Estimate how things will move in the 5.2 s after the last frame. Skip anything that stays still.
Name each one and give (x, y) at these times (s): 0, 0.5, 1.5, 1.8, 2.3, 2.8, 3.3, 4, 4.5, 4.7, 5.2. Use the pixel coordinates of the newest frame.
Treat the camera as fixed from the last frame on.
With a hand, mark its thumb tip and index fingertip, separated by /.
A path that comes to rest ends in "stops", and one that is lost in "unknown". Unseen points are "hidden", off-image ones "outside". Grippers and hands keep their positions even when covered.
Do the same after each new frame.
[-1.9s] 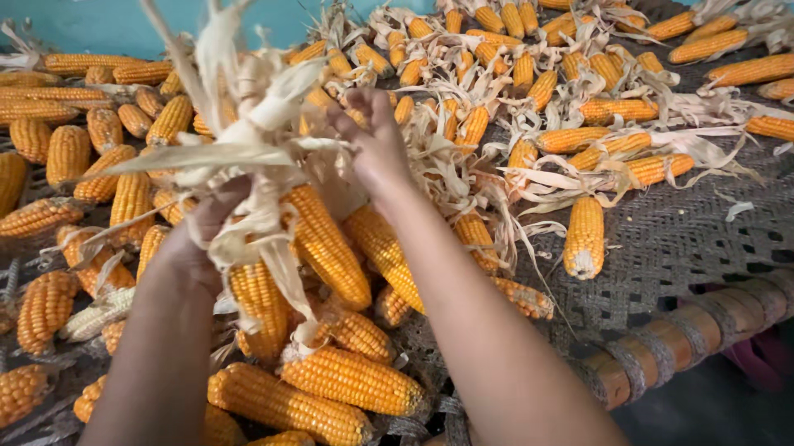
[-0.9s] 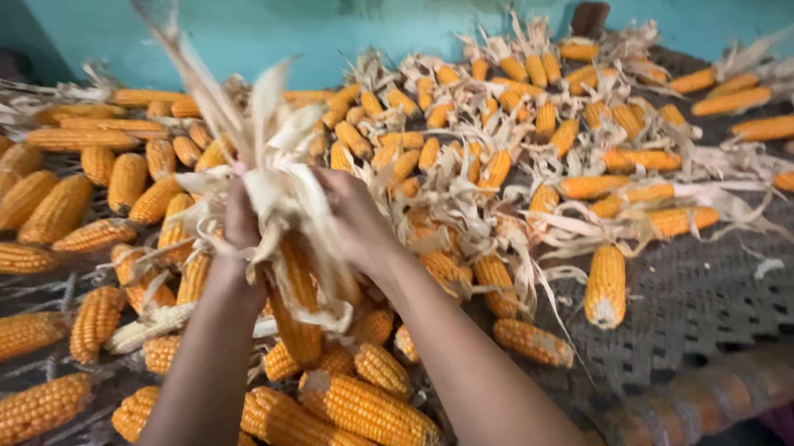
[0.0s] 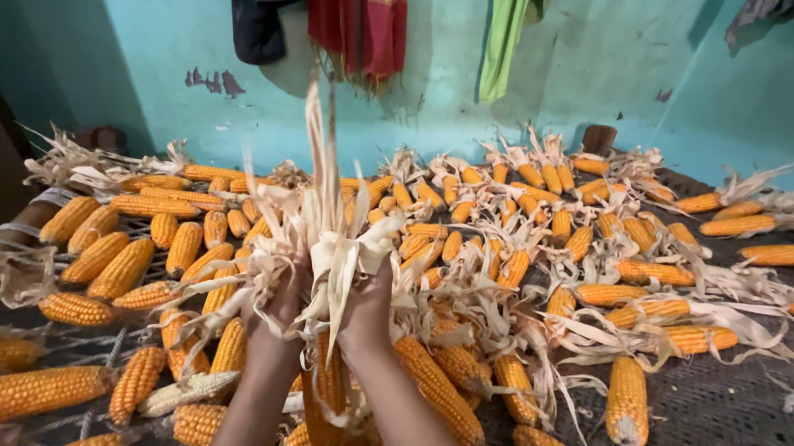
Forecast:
bunch of corn cobs tied by dry husks: (325, 322) (332, 348) (337, 363) (335, 344) (329, 349) (327, 350) (322, 340) (328, 354) (321, 344) (316, 345) (304, 337)
orange corn cob with bushy dry husks: (432, 384) (432, 384) (432, 384) (432, 384) (432, 384) (432, 384) (432, 384) (430, 387) (429, 388) (428, 393) (473, 352)
left hand: (298, 258)/(314, 267) (263, 263)/(281, 277) (346, 348)/(346, 321) (308, 272)/(313, 273) (254, 260)/(286, 282) (223, 267)/(278, 287) (214, 267)/(262, 269) (272, 257)/(286, 277) (276, 272)/(282, 271) (266, 272)/(274, 267) (246, 266)/(256, 266)
right hand: (332, 264)/(353, 240) (355, 258)/(344, 259) (375, 268)/(372, 257) (367, 269)/(365, 265) (366, 248)/(359, 262) (338, 260)/(344, 259) (316, 283)/(409, 237) (348, 327)/(384, 266) (418, 396)/(445, 368) (406, 419)/(439, 377) (453, 356)/(507, 301)

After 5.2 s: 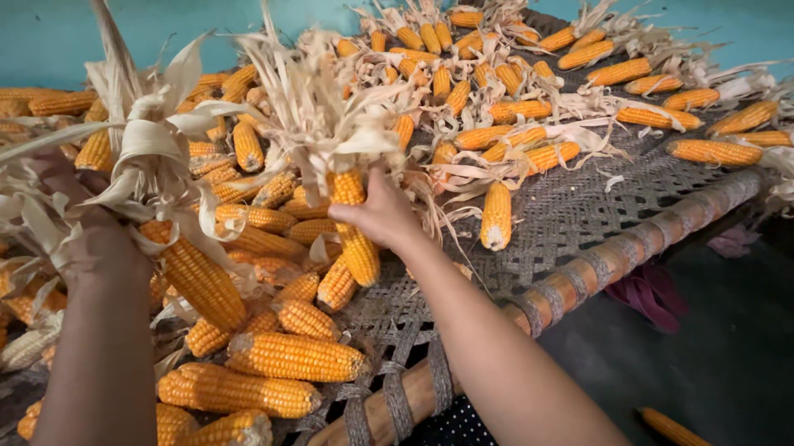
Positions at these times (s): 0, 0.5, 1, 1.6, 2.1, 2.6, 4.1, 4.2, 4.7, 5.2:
bunch of corn cobs tied by dry husks: (167, 235) (167, 237) (200, 251) (203, 248) (208, 247) (210, 251) (210, 251) (210, 248) (202, 261) (200, 268)
orange corn cob with bushy dry husks: (350, 208) (320, 212) (247, 231) (238, 237) (256, 234) (246, 244) (243, 249) (243, 247) (240, 264) (242, 264)
left hand: (45, 167)/(65, 168) (41, 167)/(62, 167) (109, 163)/(94, 150) (165, 191)/(118, 156) (170, 189)/(132, 160) (188, 185)/(158, 174) (165, 189)/(155, 169) (178, 188)/(178, 169) (223, 175)/(236, 181) (175, 194)/(167, 169)
right hand: (327, 212)/(373, 154) (292, 197)/(316, 181) (226, 242)/(240, 204) (226, 178)/(259, 150) (271, 161)/(280, 152) (261, 187)/(261, 164) (241, 173)/(236, 161) (247, 182)/(240, 176) (236, 192)/(227, 192) (234, 192)/(234, 170)

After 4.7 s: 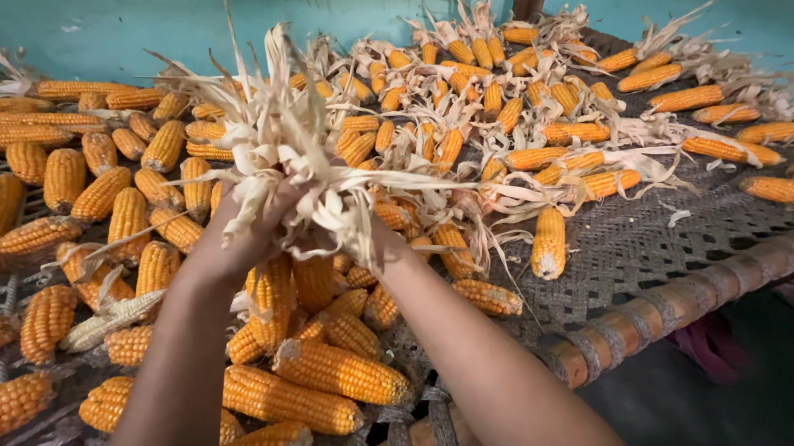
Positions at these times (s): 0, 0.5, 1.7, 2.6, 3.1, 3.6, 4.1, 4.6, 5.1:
bunch of corn cobs tied by dry husks: (269, 260) (265, 266) (270, 264) (264, 269) (266, 264) (264, 266) (264, 267) (263, 266) (261, 274)
left hand: (302, 181)/(310, 187) (254, 194)/(246, 170) (233, 163)/(226, 156) (278, 182)/(236, 135) (292, 211)/(287, 184) (295, 173)/(274, 154) (286, 188)/(274, 157) (278, 181)/(268, 148) (251, 170)/(247, 163)
right hand: (303, 195)/(294, 194) (302, 195)/(302, 174) (310, 165)/(301, 182) (322, 162)/(309, 164) (291, 165)/(289, 163) (155, 218)/(215, 97) (331, 157)/(325, 165) (306, 158)/(283, 150) (263, 188)/(273, 159)

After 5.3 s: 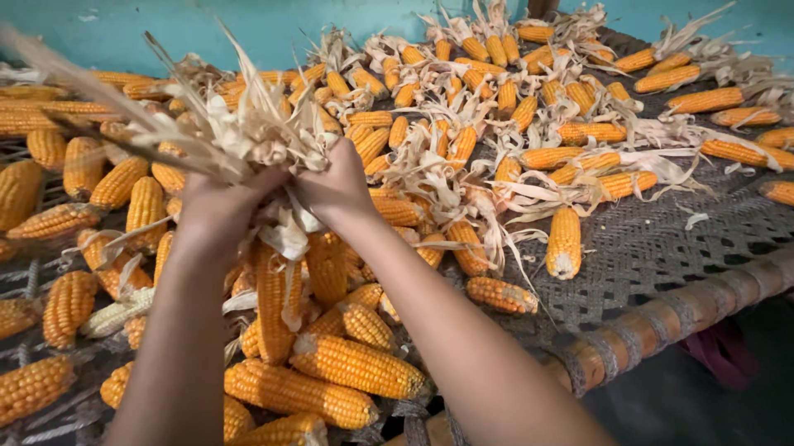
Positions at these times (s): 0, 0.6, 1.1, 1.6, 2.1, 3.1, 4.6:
bunch of corn cobs tied by dry husks: (275, 260) (271, 265) (273, 267) (270, 262) (281, 272) (281, 271) (251, 262)
orange corn cob with bushy dry husks: (326, 260) (320, 262) (322, 265) (326, 263) (330, 273) (331, 271) (299, 257)
left hand: (276, 168)/(269, 156) (299, 153)/(295, 168) (308, 173)/(303, 186) (233, 196)/(214, 192) (252, 141)/(260, 146) (295, 183)/(279, 184) (239, 166)/(205, 146)
right hand: (287, 172)/(283, 156) (291, 173)/(290, 165) (264, 188)/(269, 155) (282, 161)/(296, 143) (293, 163)/(286, 166) (295, 150)/(302, 144) (260, 171)/(268, 156)

